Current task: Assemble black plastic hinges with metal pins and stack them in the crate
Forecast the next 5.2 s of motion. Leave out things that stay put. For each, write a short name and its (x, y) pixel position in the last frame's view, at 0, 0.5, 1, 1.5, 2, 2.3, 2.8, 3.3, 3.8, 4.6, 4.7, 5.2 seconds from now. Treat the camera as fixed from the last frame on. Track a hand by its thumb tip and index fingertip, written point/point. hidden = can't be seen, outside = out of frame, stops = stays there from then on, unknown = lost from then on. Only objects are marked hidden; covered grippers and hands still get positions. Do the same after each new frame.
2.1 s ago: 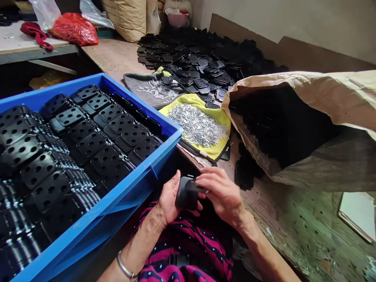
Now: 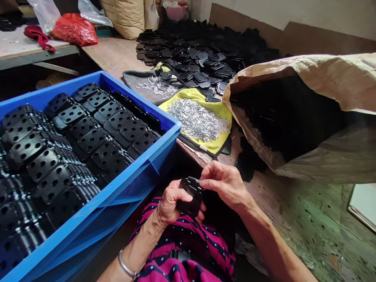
solid black plastic hinge plate: (189, 197) (191, 199) (189, 201) (187, 198) (186, 197) (186, 198) (191, 193) (190, 174) (202, 156) hidden hidden hidden
perforated black plastic hinge plate: (191, 195) (193, 197) (192, 201) (189, 199) (187, 195) (187, 196) (192, 190) (192, 172) (202, 155) hidden hidden hidden
left hand: (190, 199)/(200, 191) (194, 206)/(201, 194) (190, 204)/(200, 197) (187, 196)/(202, 190) (185, 177)/(195, 186) (193, 189)/(199, 193) (197, 192)/(197, 189) (196, 178)/(193, 179) (200, 159)/(203, 162) (200, 161)/(202, 163) (200, 162)/(203, 163) (203, 164)/(206, 163)
right hand: (199, 182)/(205, 178) (201, 181)/(200, 185) (199, 183)/(199, 186) (195, 179)/(195, 179) (188, 192)/(191, 179) (190, 186)/(194, 186) (203, 171)/(204, 174) (214, 136)/(213, 138) (218, 137)/(221, 143) (215, 151)/(215, 149) (214, 153)/(215, 150) (218, 152)/(210, 156)

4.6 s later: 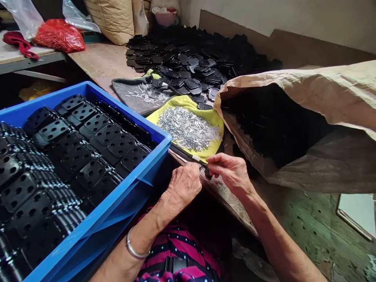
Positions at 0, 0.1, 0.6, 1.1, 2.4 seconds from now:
left hand: (193, 174)/(196, 175) (193, 175)/(196, 175) (196, 177)/(200, 174) (194, 174)/(198, 174) (166, 180)/(186, 191)
right hand: (207, 165)/(207, 162) (207, 166)/(208, 163) (210, 166)/(202, 170) (208, 158)/(205, 151) (185, 185)/(185, 178)

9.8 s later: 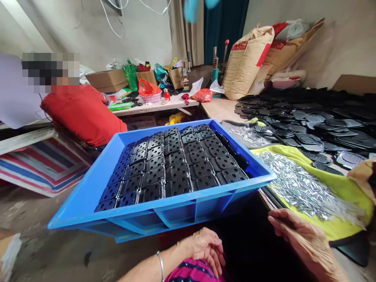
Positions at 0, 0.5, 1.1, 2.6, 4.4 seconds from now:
left hand: (219, 245)/(220, 251) (221, 245)/(223, 252) (227, 268)/(225, 264) (219, 252)/(222, 256) (232, 235)/(228, 238)
right hand: (270, 217)/(269, 217) (271, 216)/(270, 217) (268, 217)/(269, 215) (265, 209)/(266, 213) (287, 244)/(288, 249)

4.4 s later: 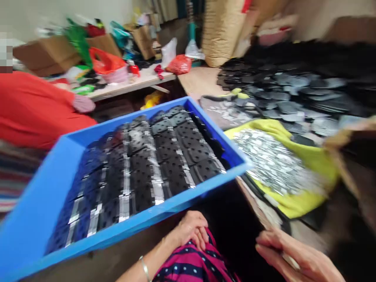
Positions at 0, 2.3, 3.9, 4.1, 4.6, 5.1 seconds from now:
solid black plastic hinge plate: hidden (266, 232) (266, 228) (271, 228) (280, 228) (291, 272)
perforated black plastic hinge plate: hidden hidden hidden hidden (342, 258) (294, 262)
left hand: (208, 225)/(205, 227) (283, 222)/(281, 230) (282, 217)/(279, 222) (285, 214)/(287, 225) (281, 203)/(296, 217) outside/(312, 265)
right hand: (255, 243)/(255, 246) outside outside outside outside (325, 255)/(324, 264)

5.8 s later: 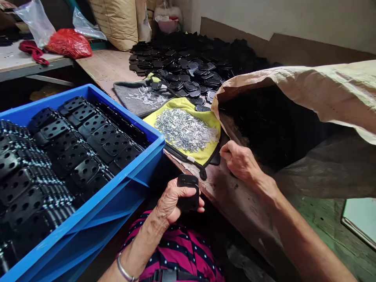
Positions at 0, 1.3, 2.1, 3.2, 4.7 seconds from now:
solid black plastic hinge plate: (188, 195) (196, 213) (191, 177) (186, 196) (198, 226)
perforated black plastic hinge plate: (188, 190) (196, 214) (193, 179) (187, 195) (201, 227)
left hand: (196, 191)/(194, 185) (203, 212)/(208, 198) (199, 180)/(196, 167) (195, 204)/(198, 191) (196, 248)/(208, 235)
right hand: (223, 156)/(220, 157) (193, 177)/(188, 179) (209, 166)/(207, 166) (204, 176)/(205, 174) (205, 204)/(195, 203)

